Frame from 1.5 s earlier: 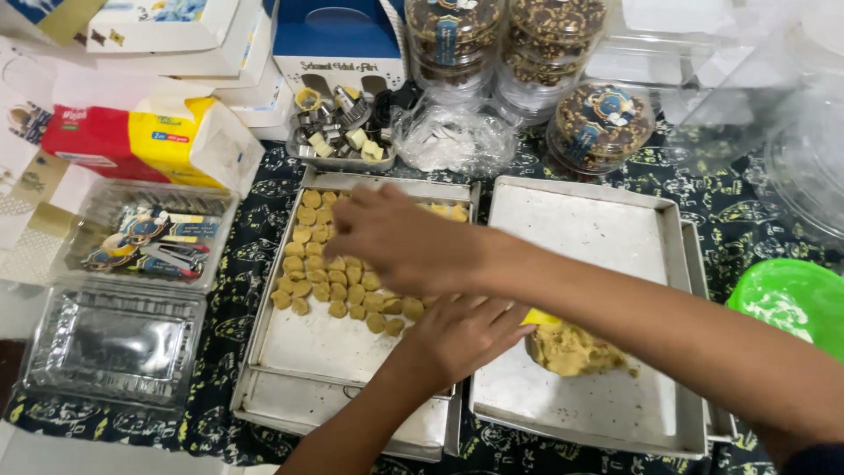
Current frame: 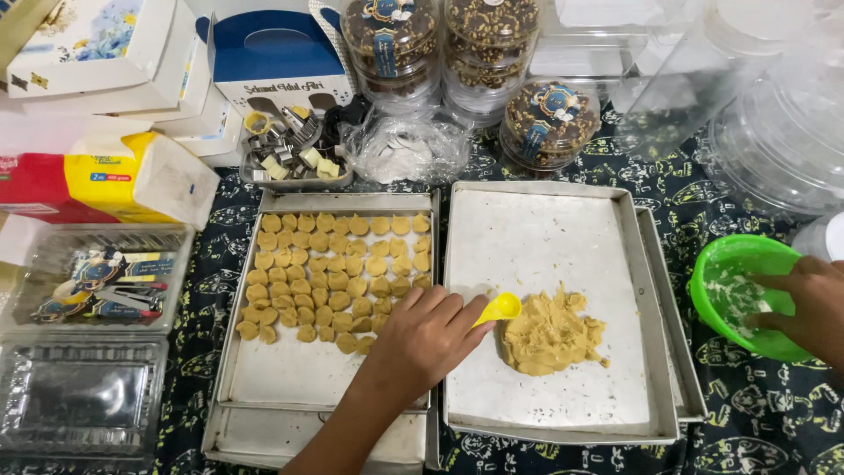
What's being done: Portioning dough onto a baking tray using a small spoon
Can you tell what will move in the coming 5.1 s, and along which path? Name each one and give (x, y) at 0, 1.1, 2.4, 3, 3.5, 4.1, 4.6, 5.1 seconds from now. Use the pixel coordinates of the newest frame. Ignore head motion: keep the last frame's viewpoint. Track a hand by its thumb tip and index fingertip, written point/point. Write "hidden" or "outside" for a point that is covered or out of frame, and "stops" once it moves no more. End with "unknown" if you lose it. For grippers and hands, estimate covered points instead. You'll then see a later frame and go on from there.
small yellow plastic spoon: (500, 309) (494, 297) (490, 294) (491, 299) stops
left hand: (490, 325)/(486, 297) (487, 315)/(479, 286) (482, 311)/(471, 289) stops
right hand: (750, 321)/(752, 274) (733, 304)/(742, 279) (688, 276)/(683, 256) (521, 294)/(507, 280) (510, 296)/(504, 282) (511, 294)/(509, 276) (541, 278)/(539, 268) (558, 273)/(554, 264)

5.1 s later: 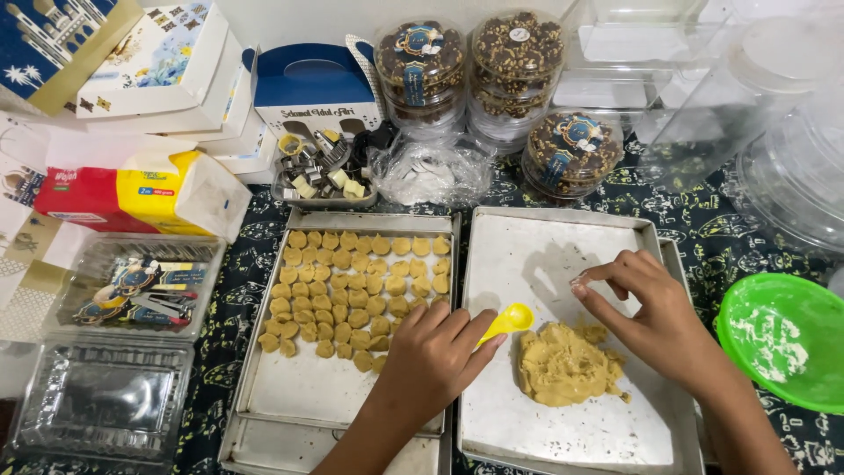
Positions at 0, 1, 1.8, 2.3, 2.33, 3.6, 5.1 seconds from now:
right hand: (581, 297)/(577, 287) (591, 357)/(579, 343) (618, 360)/(601, 323) (610, 358)/(599, 333) (609, 358)/(599, 334) (609, 349)/(602, 338) (588, 335)/(572, 319)

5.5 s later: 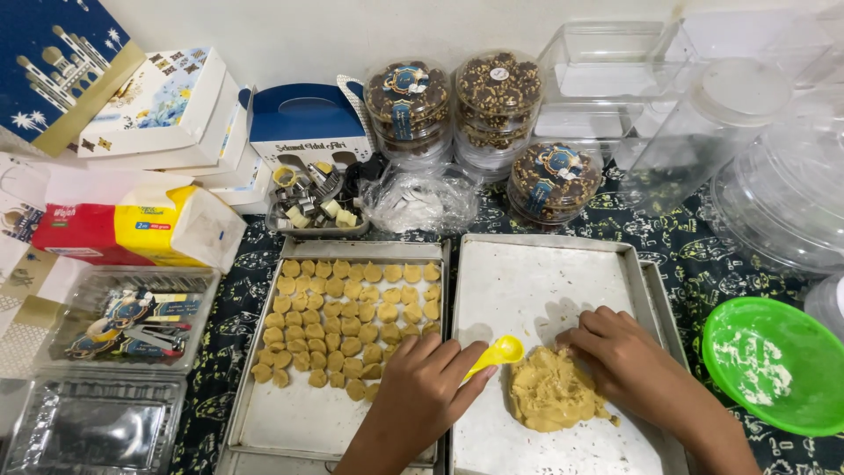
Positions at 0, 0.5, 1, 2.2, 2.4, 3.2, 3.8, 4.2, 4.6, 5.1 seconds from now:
right hand: (576, 360)/(559, 344) (564, 353)/(559, 342) (573, 353)/(565, 336) (568, 351)/(559, 325) (568, 349)/(564, 323) (547, 357)/(540, 334) (540, 370)/(533, 345) (535, 376)/(531, 356) (541, 376)/(535, 351) (536, 377)/(544, 357)

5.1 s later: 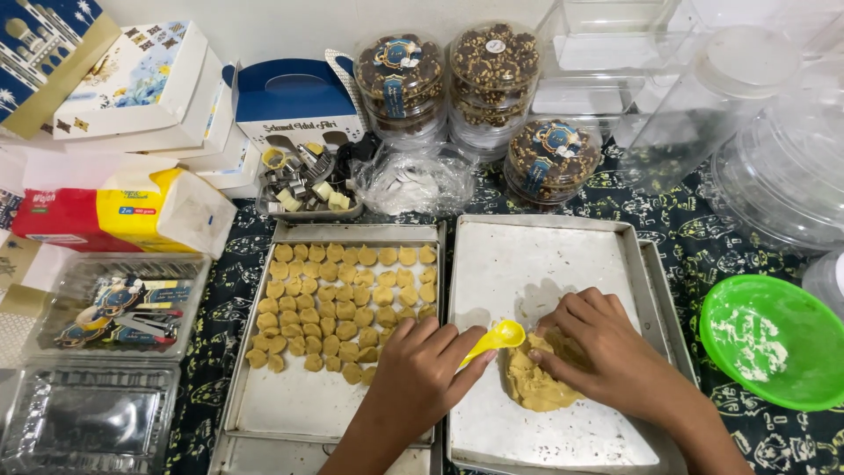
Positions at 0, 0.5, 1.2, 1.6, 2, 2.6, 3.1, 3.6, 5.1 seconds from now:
small yellow plastic spoon: (501, 336) (502, 336) (500, 336) (501, 337) (502, 339) (503, 354) (496, 345) (497, 325) (513, 354)
small pinch of yellow dough: hidden hidden (555, 328) (552, 333) (561, 344) (524, 349) (516, 338) (507, 321) (529, 347)
left hand: (491, 352)/(480, 332) (490, 351)/(479, 331) (490, 352)/(480, 331) (490, 352)/(480, 332) (494, 355)/(482, 337) (506, 365)/(498, 345) (499, 355)/(487, 334) (486, 343)/(475, 321) (508, 370)/(494, 348)
right hand: (532, 358)/(540, 338) (537, 352)/(550, 341) (540, 349)/(561, 341) (551, 341)/(550, 326) (563, 352)/(559, 328) (533, 363)/(521, 333) (537, 358)/(519, 322) (551, 338)/(536, 313) (541, 362)/(529, 348)

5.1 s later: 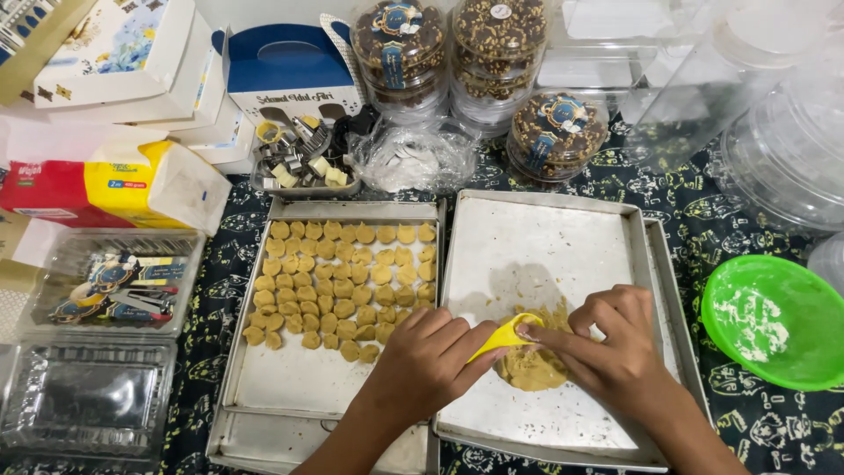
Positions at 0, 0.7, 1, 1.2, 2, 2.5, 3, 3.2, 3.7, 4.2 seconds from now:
right hand: (540, 340)/(528, 326) (538, 338)/(534, 311) (547, 337)/(534, 324) (543, 342)/(535, 327) (542, 339)/(534, 320) (540, 338)/(533, 324) (535, 336)/(535, 310) stops

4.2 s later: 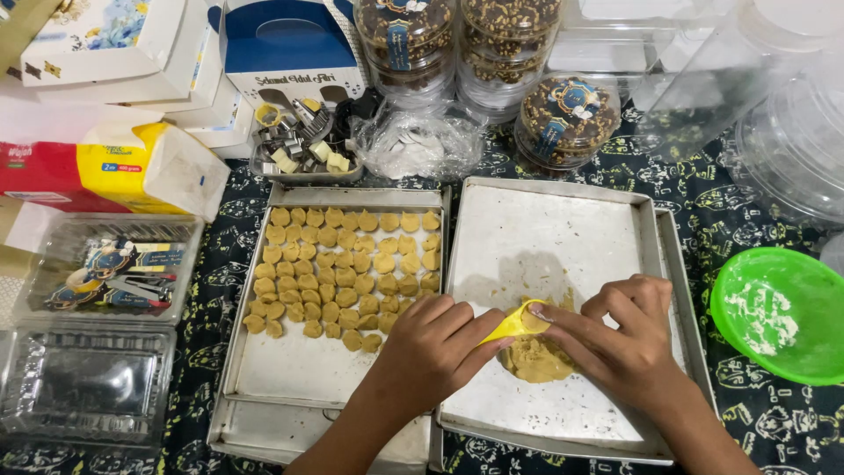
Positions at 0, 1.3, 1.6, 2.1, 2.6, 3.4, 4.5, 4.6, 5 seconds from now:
right hand: (544, 327)/(541, 303) (542, 330)/(549, 309) (544, 328)/(553, 314) (550, 328)/(549, 316) (542, 334)/(555, 318) stops

